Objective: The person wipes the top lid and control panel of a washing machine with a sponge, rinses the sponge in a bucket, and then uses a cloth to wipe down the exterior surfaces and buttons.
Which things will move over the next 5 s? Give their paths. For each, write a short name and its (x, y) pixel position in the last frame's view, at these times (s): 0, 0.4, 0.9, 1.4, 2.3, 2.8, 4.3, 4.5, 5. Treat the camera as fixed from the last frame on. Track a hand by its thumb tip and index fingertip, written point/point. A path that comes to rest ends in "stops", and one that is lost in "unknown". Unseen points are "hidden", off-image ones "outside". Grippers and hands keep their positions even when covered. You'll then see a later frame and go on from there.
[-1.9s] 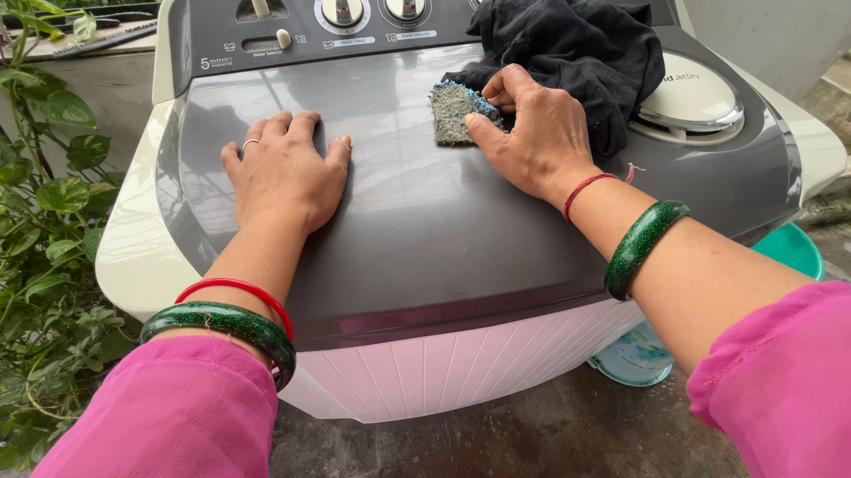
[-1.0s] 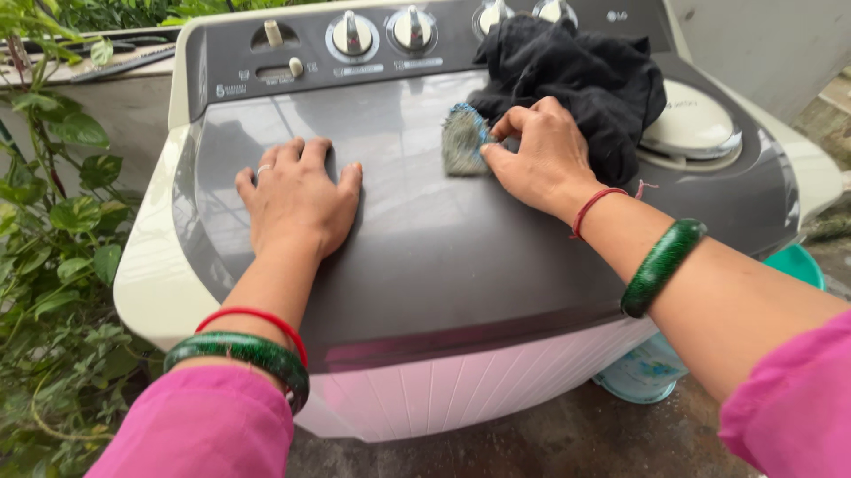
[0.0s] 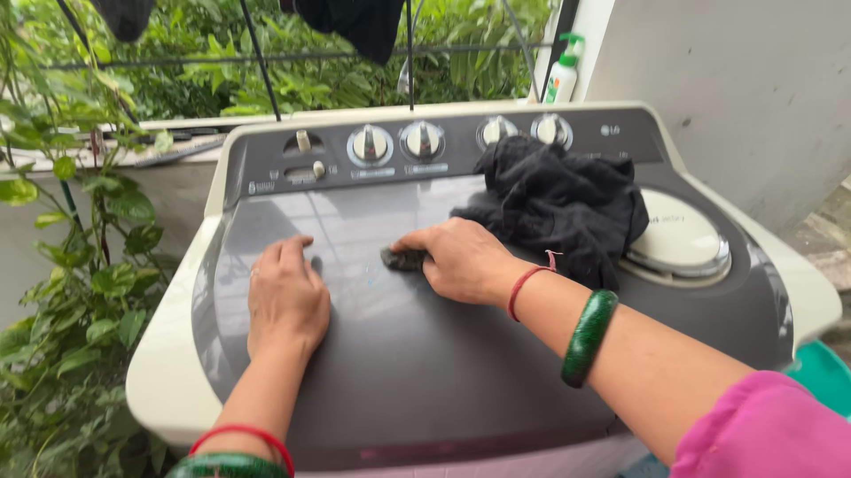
grey-blue scrub sponge: (404, 259) (464, 221) (622, 223) outside (821, 342) hidden (830, 327) outside (787, 185)
left hand: (304, 263)/(306, 239) (341, 264)/(354, 237) (583, 238)/(586, 225) (808, 243)/(811, 233) (816, 313)/(814, 309) (753, 340)/(751, 331) (804, 329)/(799, 328) (847, 303)/(849, 297) (684, 193)/(669, 169)
right hand: (434, 262)/(402, 250) (470, 208)/(449, 207) (627, 215)/(628, 213) outside/(849, 233) (800, 331)/(794, 334) (761, 385)/(751, 389) (812, 326)/(819, 316) (848, 285)/(840, 286) (801, 159)/(779, 161)

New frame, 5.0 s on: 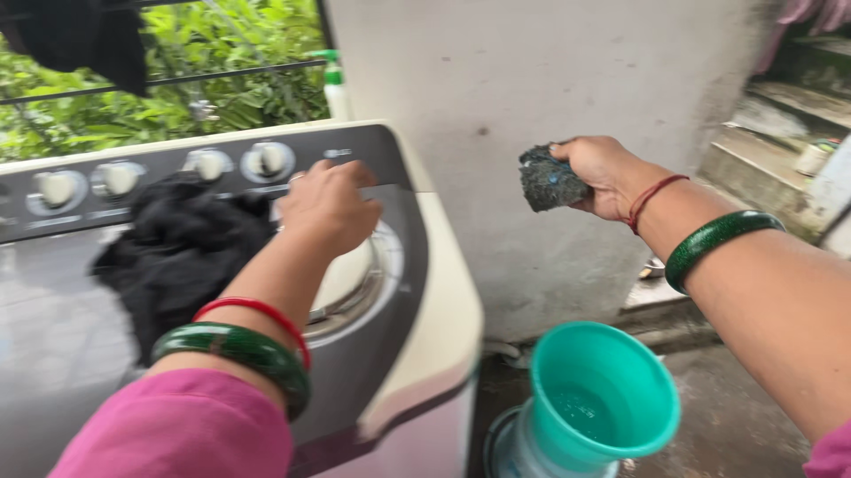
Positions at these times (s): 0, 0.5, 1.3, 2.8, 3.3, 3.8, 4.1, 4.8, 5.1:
grey-blue scrub sponge: (551, 179) (330, 186) (147, 272) (18, 323) (9, 319) (1, 316) outside (23, 338) (38, 351)
black cloth: (179, 255) (97, 258) outside outside outside outside outside outside outside
left hand: (373, 209)/(369, 182) (156, 255)/(170, 211) outside outside outside outside outside outside outside
right hand: (554, 148)/(540, 153) (321, 158)/(324, 163) (139, 307)/(157, 263) outside/(12, 318) (60, 308)/(114, 256) (119, 266)/(173, 224) outside/(13, 310) (3, 386)/(45, 321) (22, 391)/(94, 318)

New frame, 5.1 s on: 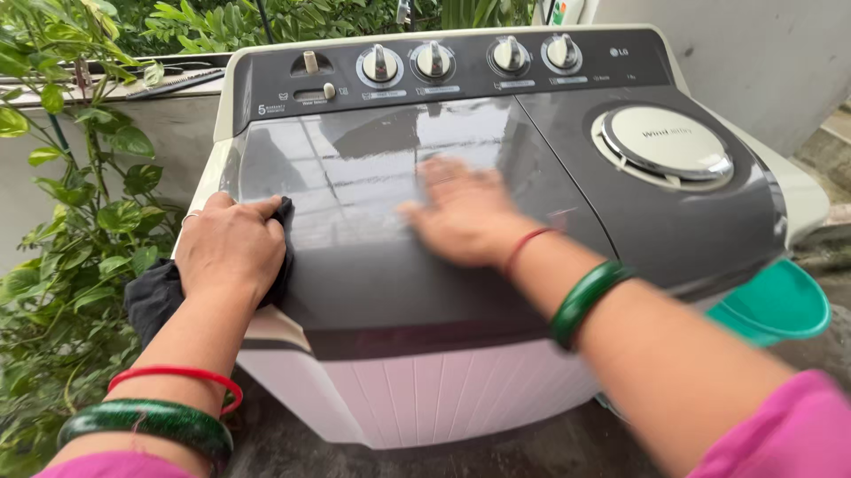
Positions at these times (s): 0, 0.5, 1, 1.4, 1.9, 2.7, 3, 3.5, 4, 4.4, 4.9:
grey-blue scrub sponge: (427, 176) (484, 191) (401, 214) (332, 234) hidden hidden hidden (340, 158) (394, 121) (376, 115) (354, 107)
black cloth: (166, 292) (152, 314) (144, 322) (119, 277) (211, 261) (189, 234) (198, 240) (104, 206) (103, 179) (139, 164) (150, 144)
left hand: (265, 220)/(277, 199) (262, 253)/(284, 226) (269, 266)/(285, 234) (265, 245)/(258, 236) (276, 242)/(260, 201) (248, 205)/(237, 196) (248, 207)/(235, 176) (236, 201)/(241, 188) (247, 181)/(250, 165) (264, 162)/(274, 136) (280, 158)/(282, 154)
right hand: (404, 211)/(427, 163) (442, 242)/(474, 184) (493, 222)/(504, 168) (321, 307)/(319, 236) (424, 182)/(441, 139) (335, 191)/(336, 147) (413, 144)/(410, 109) (360, 191)/(344, 159) (389, 157)/(394, 119) (363, 146)/(373, 112) (327, 146)/(340, 108)

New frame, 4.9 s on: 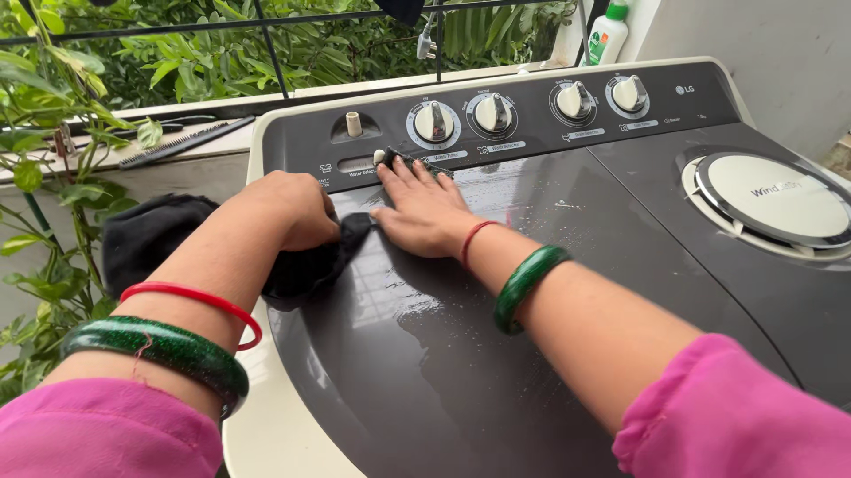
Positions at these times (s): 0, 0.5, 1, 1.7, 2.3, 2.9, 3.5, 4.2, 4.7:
grey-blue scrub sponge: (407, 163) (532, 142) (451, 182) hidden hidden hidden (648, 285) (612, 337) (578, 385)
black cloth: (179, 239) (184, 229) (191, 230) (281, 337) (325, 454) outside outside outside outside
left hand: (333, 235)/(329, 226) (360, 246)/(320, 221) (359, 243)/(316, 219) (365, 284)/(331, 235) (402, 363)/(337, 308) (407, 391)/(372, 336) (369, 410)/(351, 379) (369, 420)/(362, 377) (361, 418)/(358, 386)
right hand: (382, 212)/(387, 165) (510, 181)/(526, 145) (415, 208)/(455, 164) (541, 242)/(542, 205) (519, 332)/(503, 263) (531, 351)/(532, 273) (670, 310)/(640, 256) (661, 375)/(668, 292) (608, 431)/(563, 381)

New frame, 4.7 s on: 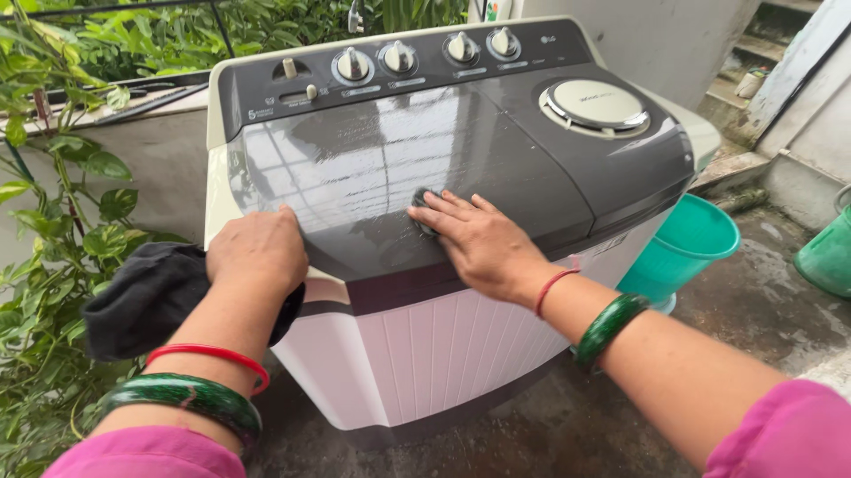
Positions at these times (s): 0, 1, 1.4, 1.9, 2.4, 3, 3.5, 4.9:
grey-blue scrub sponge: (424, 208) (831, 128) (817, 160) (804, 189) (776, 206) (753, 222) (710, 118) (521, 136)
black cloth: (160, 299) (735, 141) (806, 184) (752, 233) (721, 218) (686, 233) (696, 242) (696, 242)
left hand: (283, 247)/(283, 234) (763, 41)/(722, 91) (781, 98)/(730, 135) (815, 109)/(773, 132) (789, 134)/(766, 134) (779, 149)/(756, 139) (723, 111)/(709, 97) (464, 221)/(403, 160)
right hand: (445, 236)/(416, 208) (769, 115)/(727, 121) (792, 151)/(788, 148) (763, 189)/(769, 193) (745, 163)/(751, 150) (737, 215)/(739, 215) (718, 117)/(706, 102) (522, 153)/(508, 123)

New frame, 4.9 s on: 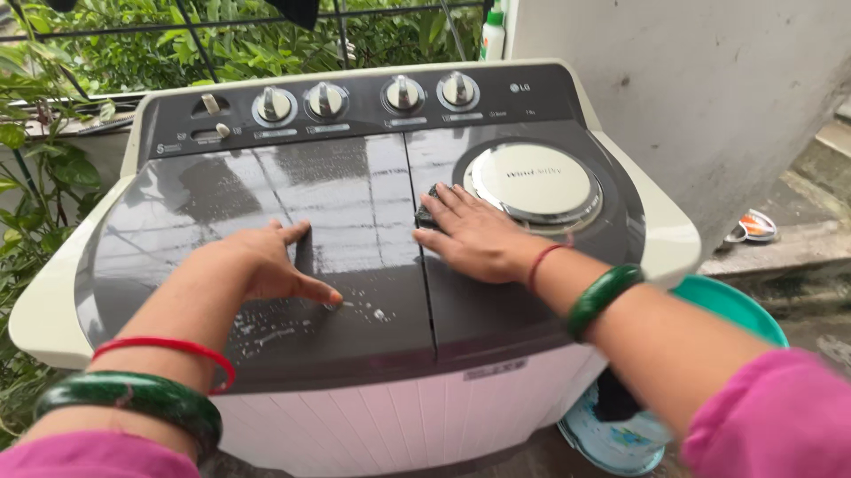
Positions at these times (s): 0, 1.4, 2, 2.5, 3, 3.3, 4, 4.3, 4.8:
grey-blue scrub sponge: (428, 212) (406, 217) hidden hidden (506, 293) hidden hidden hidden (269, 327)
left hand: (333, 307)/(301, 220) (317, 289)/(301, 218) (430, 321)/(419, 230) (439, 318)/(410, 220) (446, 319)/(413, 227) (449, 320)/(414, 232) (435, 360)/(425, 261) (376, 329)/(377, 256) (199, 296)/(213, 259)
right hand: (414, 237)/(425, 193) (399, 242)/(410, 197) (443, 302)/(453, 243) (492, 318)/(499, 251) (506, 344)/(502, 270) (529, 283)/(550, 221) (527, 288)/(549, 236) (410, 349)/(436, 274) (272, 358)/(278, 286)

